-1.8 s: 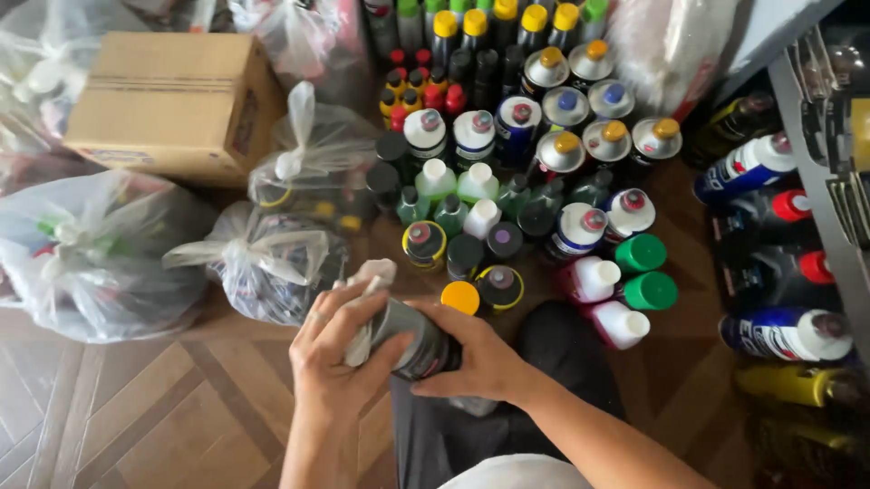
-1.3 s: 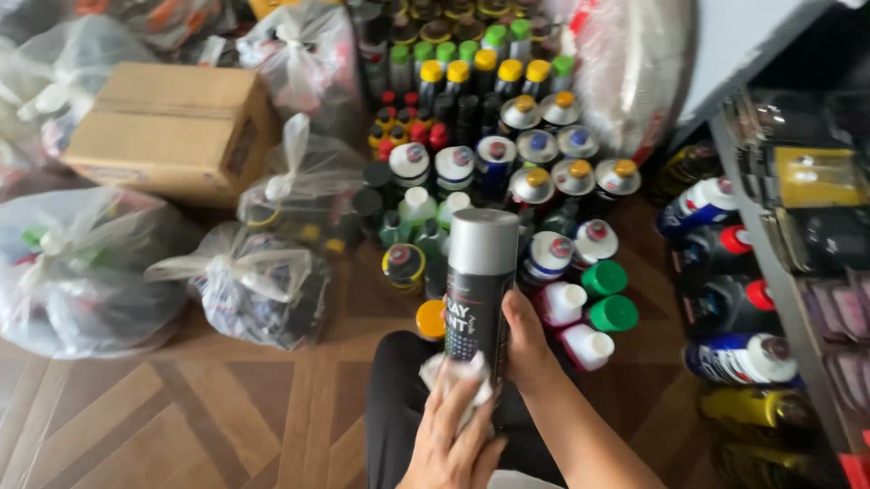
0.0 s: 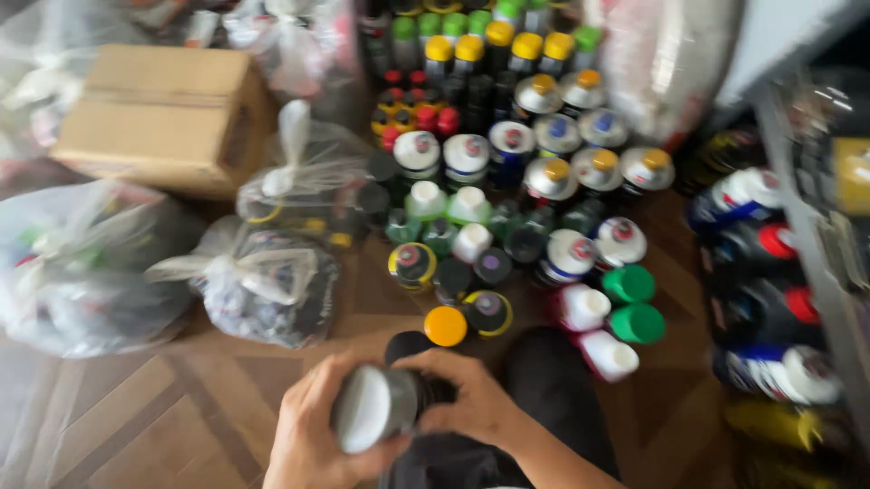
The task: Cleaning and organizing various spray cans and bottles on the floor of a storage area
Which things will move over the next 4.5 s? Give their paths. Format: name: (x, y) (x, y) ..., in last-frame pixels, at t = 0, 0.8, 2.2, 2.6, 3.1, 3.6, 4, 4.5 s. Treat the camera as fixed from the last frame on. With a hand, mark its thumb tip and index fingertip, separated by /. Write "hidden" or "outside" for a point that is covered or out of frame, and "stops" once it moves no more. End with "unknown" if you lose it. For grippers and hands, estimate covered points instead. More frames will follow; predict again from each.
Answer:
white wiping cloth: hidden hidden (444, 357) (412, 385) hidden hidden hidden (379, 342)
spray paint can with silver cap: (385, 405) (347, 240) stops
spray paint can with black cap: (453, 278) (435, 284) (482, 391) (470, 376) (477, 452) (303, 375) (339, 271) (340, 265)
spray paint can with black cap: (525, 243) (525, 243) (525, 243) (525, 243) (525, 243) (525, 243) (525, 243) (494, 238)
left hand: (402, 440)/(375, 362) (372, 258)/(328, 226) (449, 406)/(450, 365) (472, 423)/(408, 353) outside/(452, 387) (345, 388)/(297, 342) (364, 285)/(327, 263) (374, 334)/(371, 328)
right hand: (419, 426)/(400, 374) (440, 308)/(440, 256) (462, 421)/(478, 330) (475, 427)/(502, 326) outside/(474, 390) (417, 399)/(405, 349) (463, 332)/(463, 310) (515, 271)/(505, 227)

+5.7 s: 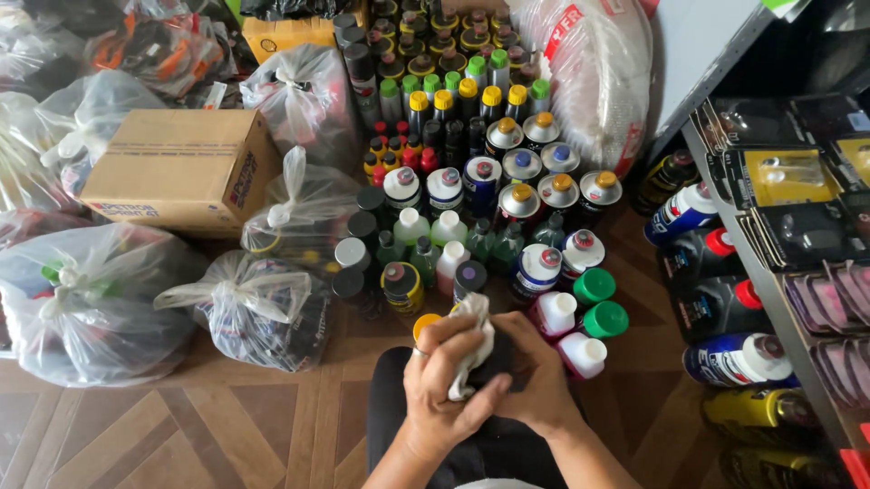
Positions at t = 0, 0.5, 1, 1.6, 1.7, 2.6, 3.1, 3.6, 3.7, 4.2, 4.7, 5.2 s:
white wiping cloth: (470, 340) (470, 407) hidden hidden hidden (485, 277) (459, 315) hidden hidden hidden hidden (381, 310)
spray paint can with black cap: (492, 356) (522, 387) (402, 350) (337, 310) (342, 310) stops
spray can with purple-dotted black cap: (469, 278) (469, 278) (469, 278) (469, 278) (468, 278) (509, 311) (472, 346) (520, 371) (526, 368) (381, 358) (381, 294) (398, 328)
left hand: (509, 381)/(480, 331) (506, 465)/(496, 394) (440, 387)/(406, 321) (365, 324)/(325, 307) (368, 325)/(329, 307) (493, 328)/(494, 295) (471, 358)/(470, 333) (525, 435)/(507, 337) (524, 455)/(515, 331) (406, 405)/(378, 333) (412, 312)/(373, 283) (412, 342)/(383, 309)
right hand: (479, 397)/(478, 328) (554, 419)/(510, 337) (484, 329)/(483, 303) (465, 302)/(486, 271) (459, 299)/(481, 260) (484, 331)/(490, 287) (454, 373)/(461, 314) (526, 403)/(516, 303) (546, 410)/(516, 312) (403, 397)/(387, 318) (465, 350)/(469, 326) (433, 297)/(425, 279)

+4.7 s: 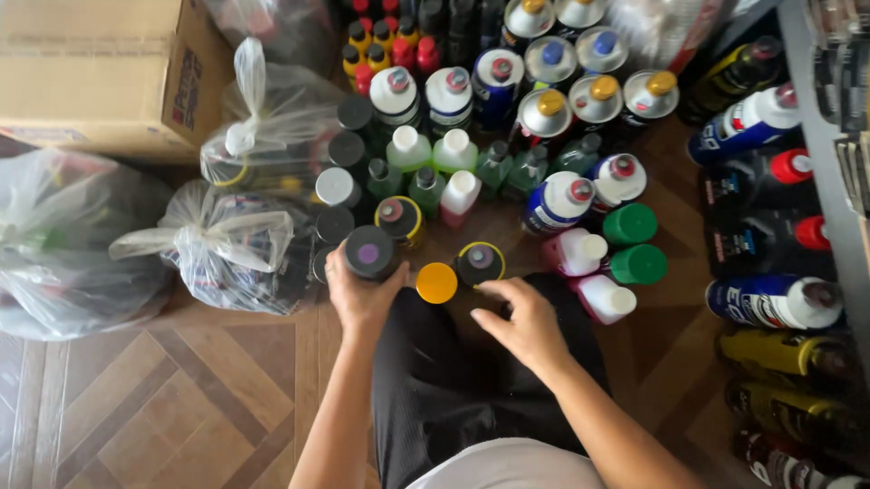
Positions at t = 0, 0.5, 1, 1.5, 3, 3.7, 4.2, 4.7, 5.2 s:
white wiping cloth: hidden (369, 260) hidden hidden (486, 284) (487, 269) (465, 263) (505, 223) (503, 239)
spray can with purple-dotted black cap: (368, 254) (393, 284) (387, 279) (389, 275) (384, 242) stops
yellow and black aerosol can: (398, 220) (398, 220) (390, 215) (430, 217) (695, 107) (650, 131) stops
yellow and black aerosol can: (480, 264) (480, 264) (480, 264) (480, 264) (480, 264) (480, 264) (493, 246) (516, 286) (530, 304)
left hand: (408, 272)/(356, 242) (409, 294)/(373, 260) (409, 284)/(363, 267) (395, 287)/(374, 274) (474, 266)/(485, 263) (472, 256)/(483, 257) (440, 256)/(459, 255) (494, 253)/(497, 232) (488, 278)/(496, 260)
right hand: (474, 319)/(478, 290) (432, 251)/(421, 230) (404, 245)/(387, 200) (444, 253)/(445, 199) (671, 126)/(731, 90) (545, 227)/(561, 189) (482, 277)/(497, 228) (483, 319)/(511, 252) (515, 346)/(547, 250)

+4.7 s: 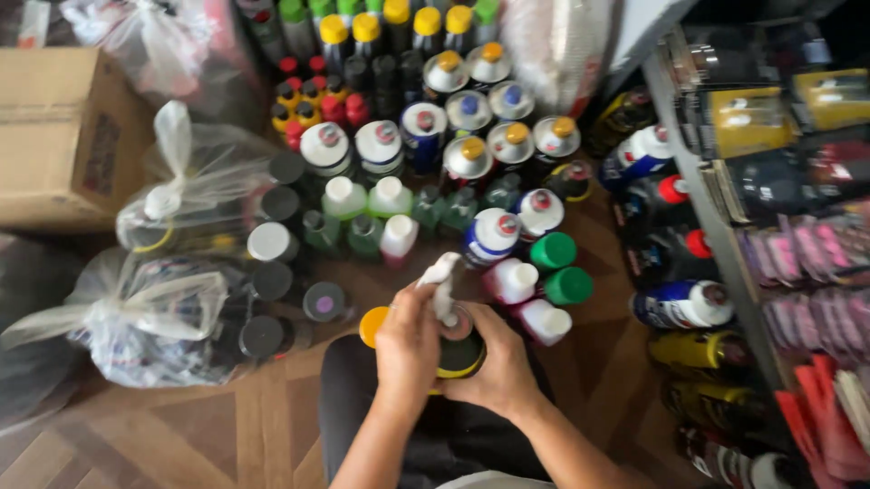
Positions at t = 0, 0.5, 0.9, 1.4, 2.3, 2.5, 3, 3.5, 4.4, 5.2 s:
white wiping cloth: (442, 283) (439, 300) (415, 358) (448, 358) (379, 317) (394, 316) (451, 276) (408, 295) (331, 327) (414, 255)
yellow and black aerosol can: (457, 344) (468, 364) (482, 371) (653, 242) (583, 228) stops
white spray can with orange cap: (377, 326) (377, 326) (377, 326) (377, 326) (392, 316) (407, 312) (487, 290) (458, 333) (374, 261) (332, 248)
left hand: (434, 313)/(435, 292) (427, 342)/(435, 321) (400, 343)/(425, 337) (422, 332)/(446, 334) (404, 343)/(377, 299) (413, 338)/(391, 295) (452, 284)/(459, 282) (424, 336)/(440, 338) (343, 319)/(329, 312) (417, 272)/(419, 242)
right hand: (428, 381)/(448, 311) (457, 411)/(479, 312) (503, 439)/(525, 331) (630, 267)/(700, 216) (477, 289)/(473, 269) (406, 337)/(403, 294) (492, 309)/(485, 274) (437, 363)/(453, 310) (377, 293)/(375, 253) (426, 271)/(428, 251)

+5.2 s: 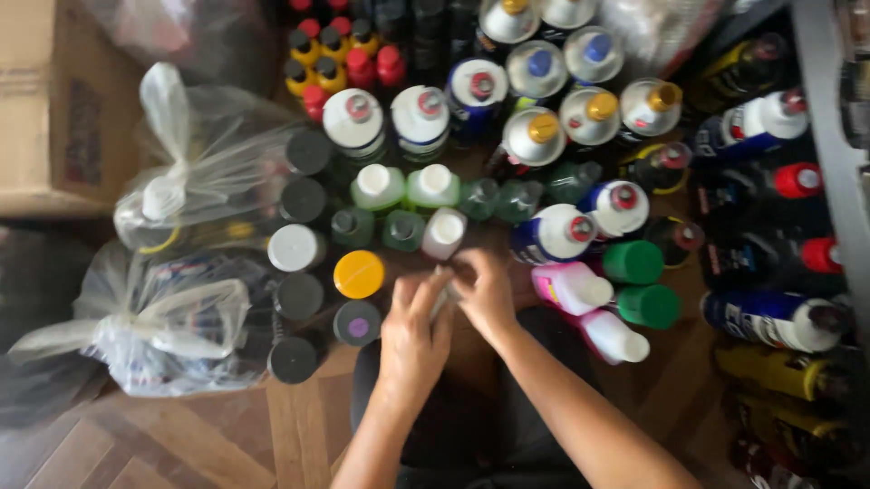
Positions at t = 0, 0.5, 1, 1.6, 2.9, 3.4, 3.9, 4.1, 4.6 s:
white wiping cloth: (443, 289) (423, 242) (383, 281) (384, 273) hidden hidden (417, 264) stops
pink bottle with white cap: (443, 234) (425, 244) (385, 282) (384, 278) (378, 283) stops
pink bottle with white cap: (572, 287) (549, 284) (424, 261) (420, 261) (424, 268) (420, 272) stops
pink bottle with white cap: (613, 336) (613, 336) (613, 336) (583, 328) (521, 279) (460, 272) (463, 279) stops
left hand: (446, 310)/(449, 273) (432, 269)/(431, 237) (397, 303)/(383, 275) (397, 288)/(386, 268) (439, 272)/(431, 265) (433, 271)/(433, 260) (431, 277)/(435, 260) (430, 278)/(434, 257) (436, 286)/(434, 261)
right hand: (454, 283)/(457, 257) (536, 303)/(563, 269) (414, 273)/(426, 248) (548, 345)/(568, 318) (504, 290)/(522, 262) (449, 289)/(470, 259) (528, 262)/(544, 209) (533, 254)/(550, 206) (499, 229)/(520, 176)

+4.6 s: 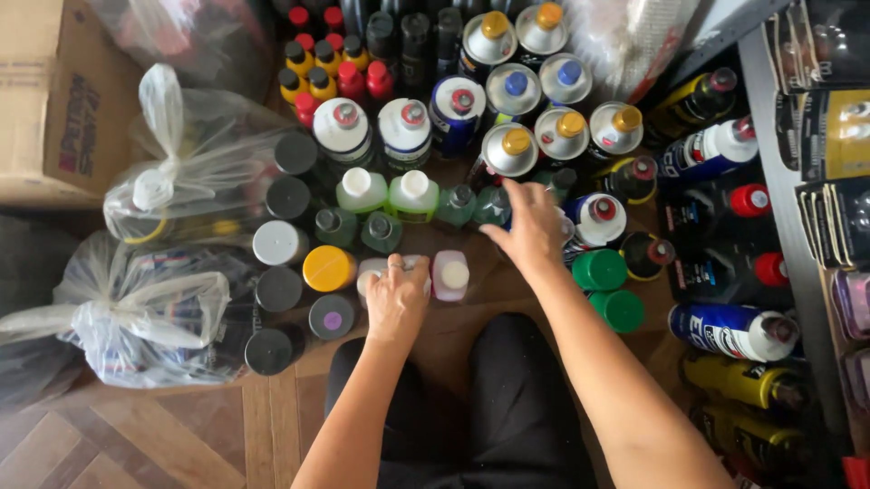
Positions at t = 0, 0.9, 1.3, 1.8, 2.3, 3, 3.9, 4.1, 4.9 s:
white wiping cloth: (412, 265) (413, 266) (414, 264) (413, 263) (346, 177) (466, 212) (414, 263) (422, 259) (406, 252)
light green bottle with white cap: (362, 190) (362, 190) (362, 190) (362, 190) (363, 192) (458, 220) (458, 231) stops
light green bottle with white cap: (413, 194) (413, 194) (413, 194) (413, 194) (416, 198) (494, 223) stops
dark green bottle with dark cap: (457, 204) (457, 204) (460, 201) (489, 197) (514, 194) stops
dark green bottle with dark cap: (493, 206) (546, 199) (555, 189) stops
spray can with green cap: (616, 310) (616, 310) (616, 310) (616, 310) (616, 310) (616, 310) (603, 309) (599, 306) (549, 301)
left hand: (426, 284)/(426, 259) (425, 286)/(429, 262) (427, 298)/(427, 260) (418, 289)/(432, 260) (369, 202)/(363, 191) (473, 232)/(480, 233) (438, 293)/(448, 261) (446, 295)/(449, 261) (425, 276)/(434, 258)
right hand: (487, 232)/(507, 182) (545, 213)/(553, 186) (458, 219)/(462, 198) (469, 206)/(468, 173) (434, 224)/(435, 186) (486, 238)/(516, 228) (583, 317)/(619, 286) (577, 321)/(615, 288) (538, 316)/(576, 278)

